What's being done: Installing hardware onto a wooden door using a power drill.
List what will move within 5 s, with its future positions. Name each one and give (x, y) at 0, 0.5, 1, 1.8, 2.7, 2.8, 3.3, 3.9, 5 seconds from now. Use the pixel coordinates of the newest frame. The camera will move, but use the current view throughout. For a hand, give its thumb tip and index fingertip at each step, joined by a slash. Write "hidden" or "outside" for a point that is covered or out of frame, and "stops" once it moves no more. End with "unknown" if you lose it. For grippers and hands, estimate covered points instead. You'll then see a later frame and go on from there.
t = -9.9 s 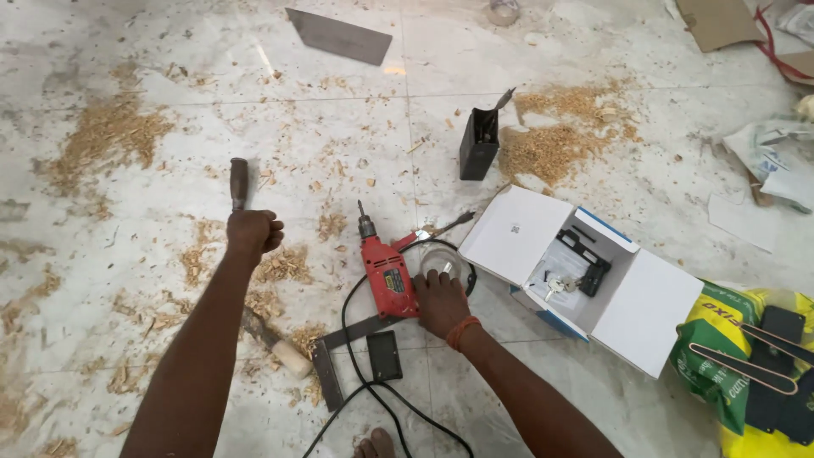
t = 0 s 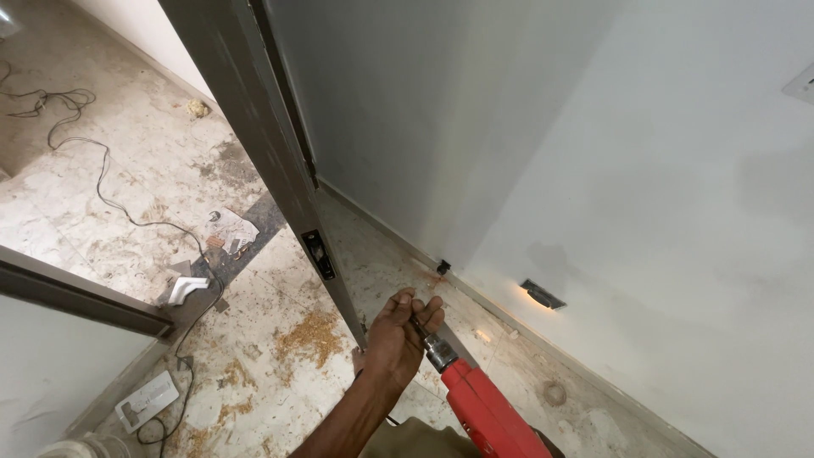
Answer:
red corded power drill: hidden (435, 401) (402, 399) (399, 404) (392, 411) stops
small metal screw: (412, 314) (366, 316) (350, 304) (354, 302) hidden hidden hidden hidden hidden
left hand: (405, 297)/(413, 292) (356, 304)/(374, 307) (341, 299)/(356, 297) (345, 299)/(360, 299) (379, 371)/(380, 362) (394, 376)/(381, 367) (397, 378)/(382, 366) (394, 373)/(378, 363) (389, 370)/(375, 357)

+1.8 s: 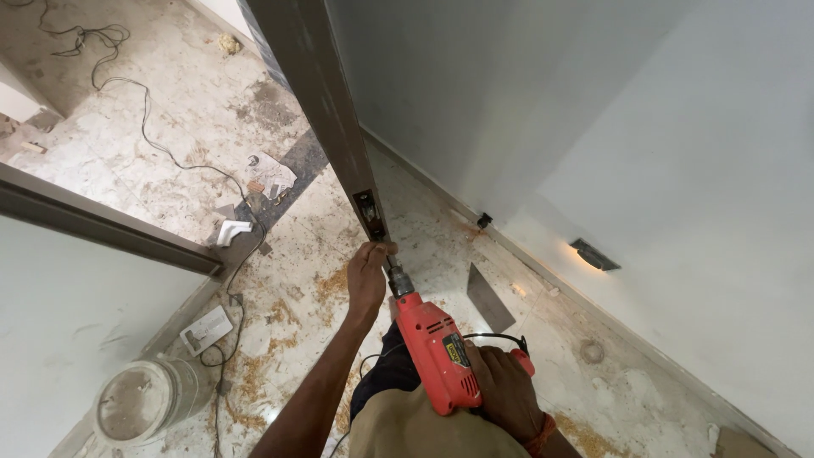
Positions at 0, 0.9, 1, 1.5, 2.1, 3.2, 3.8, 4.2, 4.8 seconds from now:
left hand: (378, 248)/(393, 249) (421, 317)/(417, 309) (435, 321)/(420, 313) (438, 323)/(421, 313) (435, 319)/(417, 309) (430, 316)/(413, 304) (425, 316)/(408, 303) (417, 304)/(414, 299) (411, 268)/(414, 278)
right hand: (470, 385)/(471, 341) (463, 388)/(466, 349) (459, 389)/(465, 345) (461, 394)/(469, 352) (462, 388)/(469, 350) (468, 378)/(465, 347) (472, 377)/(468, 350) (464, 373)/(465, 338) (457, 370)/(461, 329)

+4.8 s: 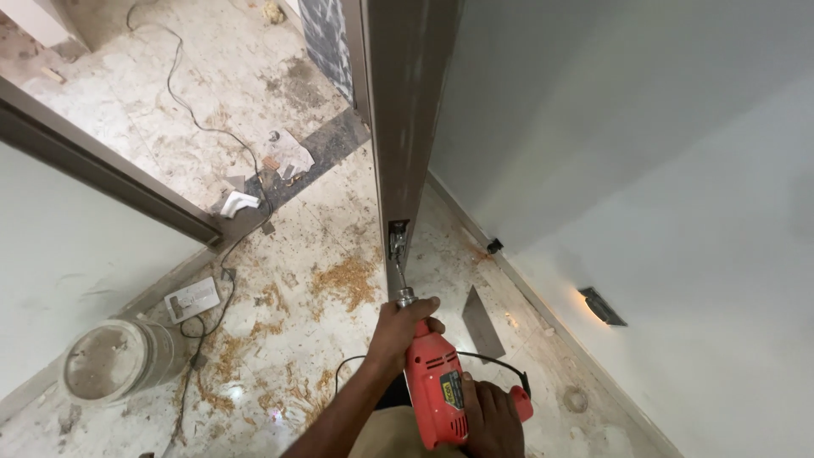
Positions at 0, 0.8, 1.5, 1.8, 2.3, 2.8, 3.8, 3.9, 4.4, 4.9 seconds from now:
red corded power drill: (435, 379) (439, 385) (460, 380) (436, 372) (446, 377) (447, 373) (473, 384) (474, 382) (467, 372) (467, 373)
gray-brown wooden door: (402, 121) (402, 121) (402, 121) (402, 121) (424, 120) (417, 120) (435, 91) stops
left hand: (433, 303)/(434, 312) (438, 335)/(436, 335) (462, 324)/(453, 318) (427, 277)/(403, 267) (435, 253)/(407, 242) (430, 253)/(399, 229) (472, 337)/(461, 332) (471, 328)/(460, 323) (469, 321)/(456, 318) (469, 322)/(454, 316)
right hand: (455, 412)/(469, 374) (470, 400)/(474, 373) (479, 401)/(491, 379) (468, 397)/(477, 370) (471, 426)/(482, 370) (469, 424)/(482, 367) (485, 405)/(502, 364) (492, 405)/(502, 366) (489, 401)/(497, 368) (497, 397)/(498, 367)

